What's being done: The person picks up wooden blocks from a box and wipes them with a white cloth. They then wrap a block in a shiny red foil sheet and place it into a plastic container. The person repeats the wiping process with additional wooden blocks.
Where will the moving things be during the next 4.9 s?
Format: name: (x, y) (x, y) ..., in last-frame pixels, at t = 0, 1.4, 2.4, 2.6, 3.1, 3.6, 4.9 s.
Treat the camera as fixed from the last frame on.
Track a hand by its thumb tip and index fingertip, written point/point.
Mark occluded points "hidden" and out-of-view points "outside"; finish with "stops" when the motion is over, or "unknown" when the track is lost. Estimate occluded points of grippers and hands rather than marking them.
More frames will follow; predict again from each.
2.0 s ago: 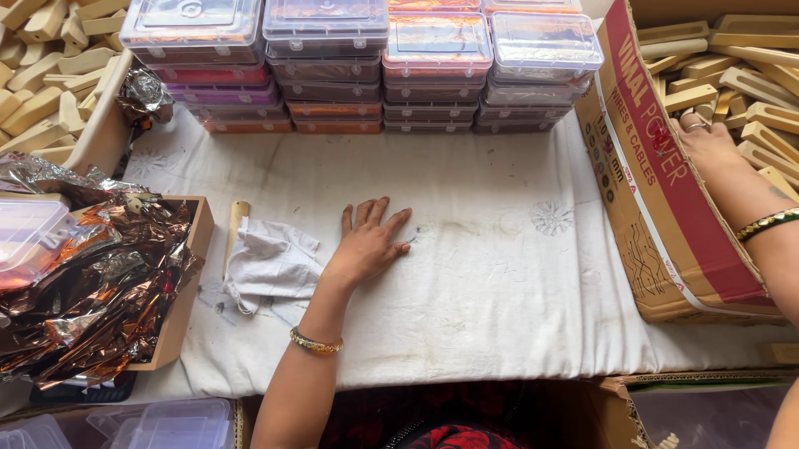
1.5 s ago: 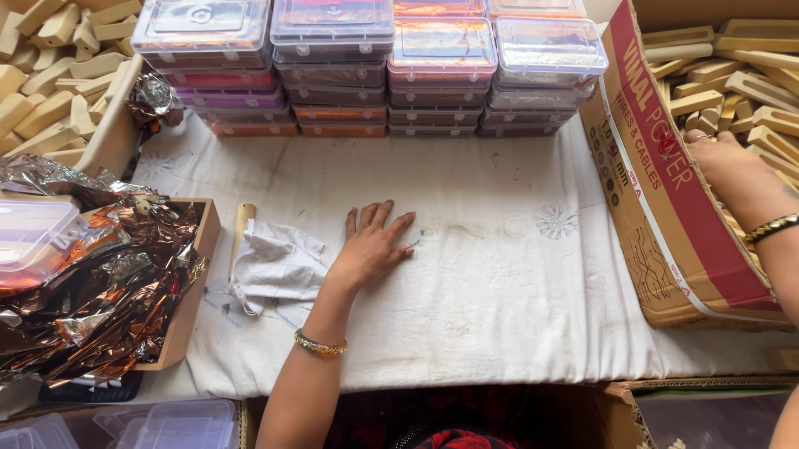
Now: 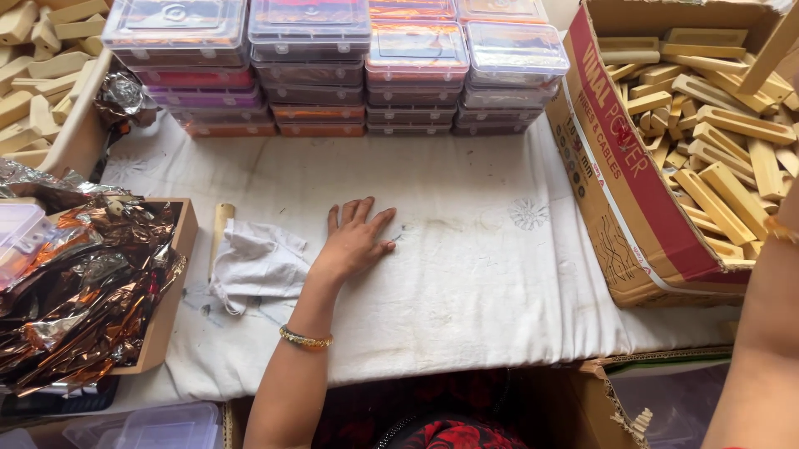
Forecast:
white cloth: (257, 266) (287, 222) (415, 140) (391, 157) (351, 187) (353, 170) (356, 172)
grooved wooden block: hidden (346, 203) (367, 193) (364, 193) (366, 214) stops
grooved wooden block: (772, 52) (396, 193) (404, 189) (395, 192) (388, 215) (383, 213) (378, 212)
left hand: (394, 246)/(391, 209) (286, 224)/(291, 210) (412, 243)/(418, 207) (410, 249)/(412, 223) (393, 272)/(397, 233) (396, 281)/(389, 229) (382, 253)/(385, 228)
right hand: (733, 47)/(747, 12) (369, 178)/(374, 139) (411, 146)/(405, 135) (393, 162)/(382, 143) (353, 204)/(340, 195) (350, 189)/(341, 168) (359, 183)/(347, 169)

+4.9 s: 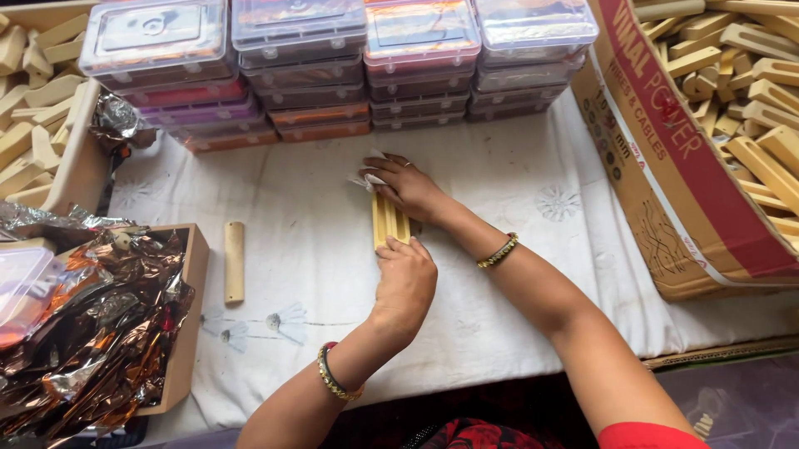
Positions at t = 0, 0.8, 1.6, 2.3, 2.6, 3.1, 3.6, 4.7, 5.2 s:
white cloth: (371, 178) (374, 194) (381, 180) (437, 184) (421, 159) (420, 157) (398, 181) (377, 184) (377, 171)
grooved wooden block: (383, 220) (383, 226) (382, 220) (391, 198) (414, 220) (391, 195) (358, 194) (339, 180) (383, 240)
grooved wooden block: (399, 221) (401, 227) (401, 221) (407, 199) (422, 218) (412, 192) (382, 190) (357, 178) (398, 247)
left hand: (407, 263)/(408, 236) (406, 270)/(408, 240) (406, 264)/(401, 261) (408, 223)/(380, 166) (428, 218)/(415, 186) (391, 202)/(400, 178) (373, 194)/(369, 177) (331, 181)/(358, 162) (363, 209)/(382, 197)
right hand: (375, 188)/(360, 174) (382, 210)/(361, 195) (392, 195)/(374, 175) (440, 182)/(428, 163) (428, 186)/(417, 156) (419, 144)/(405, 143) (394, 181)/(381, 162) (380, 200)/(374, 180) (376, 197)/(367, 166)

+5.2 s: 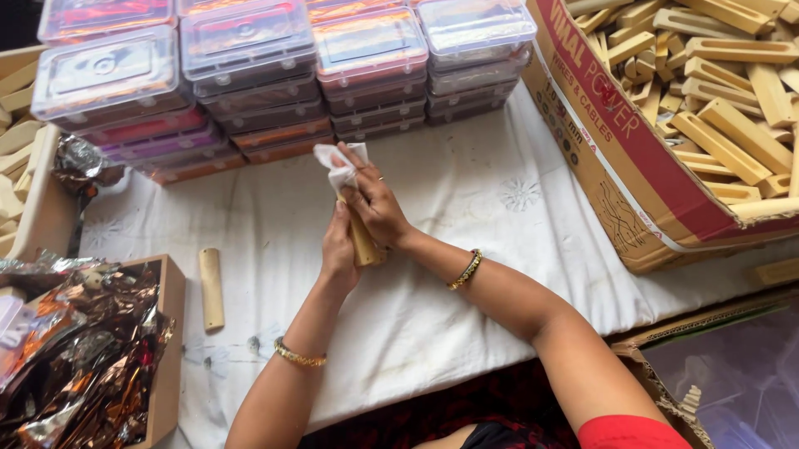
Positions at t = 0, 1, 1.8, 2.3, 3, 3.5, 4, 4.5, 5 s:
white cloth: (340, 166) (332, 200) (363, 185) (366, 206) (328, 197) (368, 175) (340, 231) (407, 176) (348, 230)
grooved wooden block: (357, 234) (294, 208) (339, 221) (326, 195) (308, 158) (351, 186) (306, 171) (356, 193) (312, 185)
grooved wooden block: (372, 239) (309, 199) (342, 209) (334, 185) (322, 151) (363, 205) (317, 171) (368, 199) (322, 182)
left hand: (334, 206)/(352, 193) (296, 214)/(285, 190) (336, 231)/(335, 202) (360, 223)/(360, 209) (313, 203)/(322, 180) (355, 213)/(345, 182) (312, 207)/(296, 174) (361, 214)/(351, 179) (333, 217)/(304, 175)
right hand: (341, 191)/(330, 162) (327, 225)/(324, 184) (372, 213)/(353, 184) (364, 209)/(347, 197) (340, 228)/(333, 190) (364, 205)/(362, 174) (334, 259)/(329, 209) (422, 164)/(419, 153) (344, 238)/(340, 193)

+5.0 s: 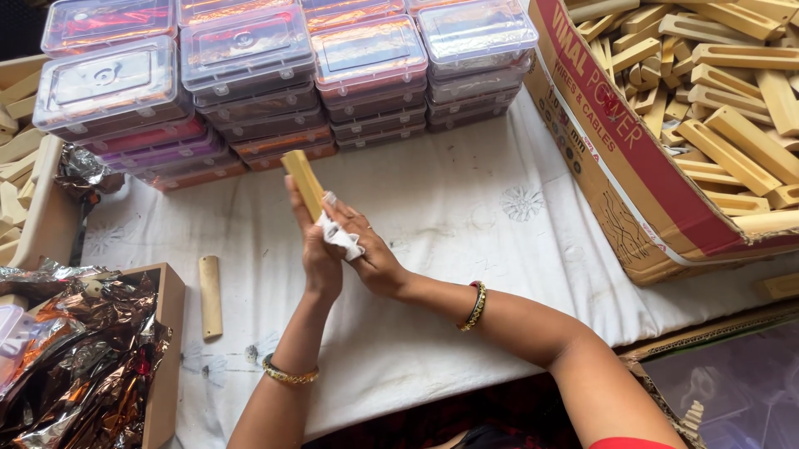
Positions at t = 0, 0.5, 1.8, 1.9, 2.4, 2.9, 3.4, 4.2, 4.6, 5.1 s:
white cloth: (338, 234) (375, 195) (326, 243) (333, 240) (330, 210) (355, 222) (323, 251) (329, 238) (350, 239) (342, 215)
grooved wooden block: (303, 190) (360, 220) (285, 200) (302, 196) (312, 193) (338, 198) (281, 195) (296, 193) (320, 196) (319, 194)
grooved wooden block: (313, 187) (370, 216) (301, 189) (317, 185) (323, 178) (350, 182) (296, 189) (310, 185) (332, 182) (329, 182)
left hand: (324, 222)/(296, 180) (363, 239)/(368, 201) (284, 218)/(311, 198) (303, 219)/(329, 202) (313, 220)/(326, 194) (334, 223)/(350, 204) (287, 212)/(310, 195) (300, 214)/(314, 193) (320, 220)/(328, 196) (324, 218)/(324, 189)
right hand: (335, 243)/(331, 198) (369, 204)/(374, 161) (334, 251)/(310, 229) (334, 242)/(317, 219) (345, 234)/(335, 211) (344, 225)/(340, 197) (332, 253)/(319, 232) (333, 246)/(325, 225) (333, 241)/(340, 212) (347, 235)/(334, 207)

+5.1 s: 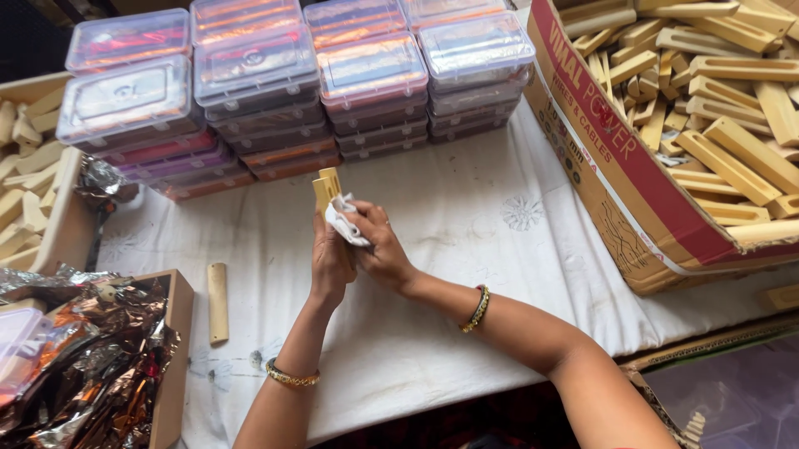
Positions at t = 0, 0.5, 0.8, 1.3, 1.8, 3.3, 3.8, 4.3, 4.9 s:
white cloth: (346, 222) (341, 231) (364, 215) (375, 204) (356, 183) (372, 193) stops
grooved wooden block: (323, 201) (297, 213) (313, 221) (377, 248) (330, 214) (325, 222) (344, 240) (328, 229) (340, 228)
grooved wooden block: (333, 190) (304, 198) (312, 205) (387, 253) (354, 236) (355, 211) (357, 227) (336, 221) (342, 218)
left hand: (328, 224)/(329, 197) (296, 217)/(272, 190) (281, 214)/(254, 186) (402, 269)/(369, 215) (363, 232)/(330, 190) (314, 213)/(304, 194) (343, 215)/(337, 196) (312, 217)/(326, 198) (307, 210)/(308, 205)
right hand: (350, 241)/(338, 214) (333, 254)/(329, 219) (357, 235)/(351, 209) (371, 201)/(365, 194) (364, 211)/(356, 187) (356, 217)/(351, 188) (354, 217)/(351, 202) (345, 253)/(331, 204) (365, 239)/(350, 206)

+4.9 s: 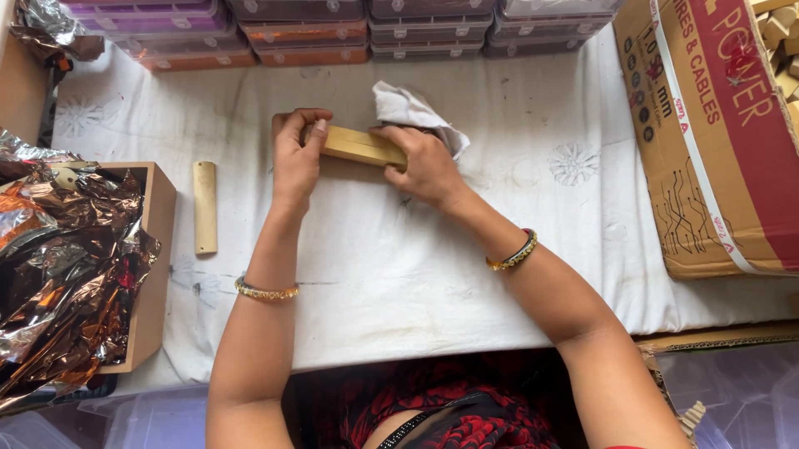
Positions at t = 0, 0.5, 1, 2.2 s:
white cloth: (419, 116) (419, 116) (451, 92) (515, 94)
left hand: (321, 121)/(323, 115) (337, 161)/(335, 129) (343, 160)/(338, 128) (252, 166)/(238, 113)
right hand: (385, 170)/(375, 127) (416, 156)/(405, 120) (467, 117)/(455, 108) (387, 163)/(369, 125)

